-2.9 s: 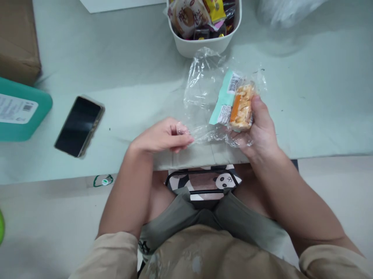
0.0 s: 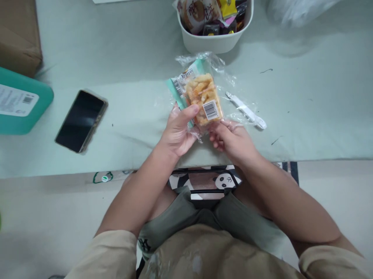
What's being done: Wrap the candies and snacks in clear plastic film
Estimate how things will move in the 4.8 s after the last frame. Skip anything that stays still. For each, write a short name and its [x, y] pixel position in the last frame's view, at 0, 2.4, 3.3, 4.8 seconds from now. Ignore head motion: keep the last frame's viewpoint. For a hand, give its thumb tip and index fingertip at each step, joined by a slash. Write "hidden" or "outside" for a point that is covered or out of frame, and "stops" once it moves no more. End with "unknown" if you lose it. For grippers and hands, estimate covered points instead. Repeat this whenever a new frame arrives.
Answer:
clear plastic film sheet: [219, 89] [128, 77] [134, 76] [121, 80]
teal snack packet: [182, 84] hidden outside outside
orange pastry in clear wrapper: [204, 100] outside outside outside
left hand: [203, 98]/[200, 90] [108, 95]/[110, 64] [119, 92]/[122, 63] [110, 95]/[112, 64]
right hand: [207, 123]/[212, 134] outside outside outside

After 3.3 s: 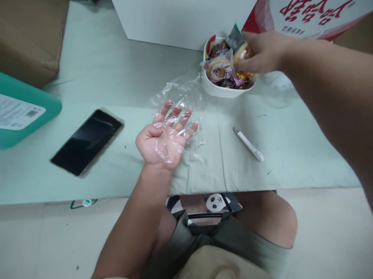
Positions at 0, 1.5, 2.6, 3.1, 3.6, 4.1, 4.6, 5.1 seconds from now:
clear plastic film sheet: [180, 116] [167, 118] [168, 118] [172, 114] [191, 133] [241, 137] [235, 136] [220, 164]
teal snack packet: [236, 40] [226, 56] [245, 59] [241, 61] stops
orange pastry in clear wrapper: [244, 54] [216, 45] [216, 56] stops
left hand: [166, 128]/[170, 104] [155, 129]/[160, 103] [156, 130]/[162, 105] [158, 127]/[164, 104] [172, 134]/[193, 109] [219, 131]/[226, 136] [208, 112]/[212, 132] [224, 141]/[202, 165]
right hand: [237, 64]/[238, 41] [217, 14]/[220, 12] [252, 45]/[255, 37] [253, 52]/[252, 41] unknown

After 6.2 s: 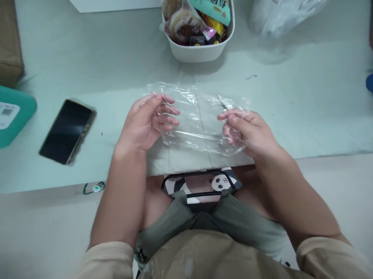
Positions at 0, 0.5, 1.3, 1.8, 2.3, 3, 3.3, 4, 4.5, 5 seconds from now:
clear plastic film sheet: [197, 120] [204, 120] [209, 123] [200, 109] [201, 118] [187, 126] [205, 123] [224, 126] [212, 141] [209, 129]
left hand: [168, 97]/[171, 104] [177, 121]/[178, 108] [154, 107]/[160, 116] [173, 113]/[152, 86] [159, 108]/[158, 112] [177, 108]/[171, 108] [195, 122]/[188, 123] [216, 139]/[220, 142] [218, 147]/[223, 136] [215, 117]/[216, 121]
right hand: [228, 110]/[221, 115] [229, 115]/[228, 114] [270, 104]/[253, 124] [233, 119]/[241, 103] [247, 112]/[244, 119] [206, 152]/[208, 162] [235, 139]/[209, 129] unknown

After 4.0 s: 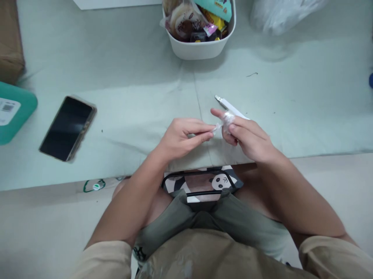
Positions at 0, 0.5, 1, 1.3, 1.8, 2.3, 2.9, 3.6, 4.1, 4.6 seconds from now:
clear plastic film sheet: [224, 122] [212, 137] [209, 125] [214, 124] [201, 119] [287, 10] hidden hidden hidden hidden
teal snack packet: [217, 7] [217, 7] [217, 7] [217, 7] [217, 7] [217, 7] [217, 7] outside [257, 24] [354, 47]
orange pastry in clear wrapper: [171, 5] [171, 5] [171, 5] [171, 5] [171, 5] [171, 5] [171, 5] outside [224, 33] [310, 42]
white tub of snacks: [199, 27] [199, 27] [199, 27] [199, 27] [199, 27] [199, 27] [199, 27] outside [238, 47] [314, 67]
left hand: [216, 136]/[220, 138] [219, 143]/[223, 132] [216, 112]/[216, 117] [220, 121]/[227, 120] [203, 117]/[207, 109] [197, 111]/[199, 117] [194, 106]/[197, 111] [192, 109]/[195, 112] [197, 111]/[198, 118] [201, 107]/[199, 116]

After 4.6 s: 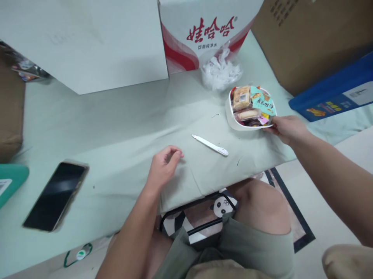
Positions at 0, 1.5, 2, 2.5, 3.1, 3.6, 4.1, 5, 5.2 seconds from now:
white tub of snacks: [251, 109] hidden hidden hidden hidden [236, 29] [236, 29] hidden hidden
left hand: [181, 151]/[182, 156] [182, 167]/[186, 162] [184, 166]/[187, 156] [106, 150]/[118, 155] [137, 155]/[148, 143] [140, 145]/[152, 134] [166, 149]/[179, 137] [140, 146]/[157, 137] [139, 147]/[156, 138]

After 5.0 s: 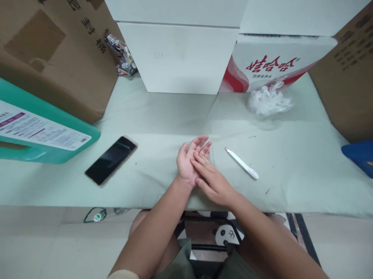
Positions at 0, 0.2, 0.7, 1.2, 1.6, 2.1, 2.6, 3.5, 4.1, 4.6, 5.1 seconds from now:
white utility knife: [242, 164] [242, 164] [242, 164] [242, 164] [242, 164] [234, 156] [239, 153] [130, 75] [115, 85] [227, 170] [243, 167]
pen with black cap: hidden hidden hidden hidden hidden hidden hidden [129, 60] [118, 67] [250, 166] [253, 162]
small dark snack packet: hidden hidden hidden hidden hidden hidden hidden hidden hidden [204, 149] [224, 155]
left hand: [186, 141]/[202, 137] [185, 140]/[202, 138] [198, 141]/[196, 142] [206, 141]/[201, 146] [212, 144]/[206, 147] [187, 140]/[186, 158] [136, 137]/[140, 149] [100, 130]/[111, 137] [97, 138]/[103, 146] [212, 141]/[210, 142] [236, 160]/[225, 147]
right hand: [195, 181]/[187, 159] [194, 182]/[187, 160] [218, 156]/[213, 160] [218, 158]/[217, 164] [215, 160]/[218, 153] [235, 150]/[233, 164] [229, 160]/[234, 162] [118, 68]/[123, 75] [106, 78]/[107, 82] [221, 157]/[216, 164] [234, 158]/[225, 156]

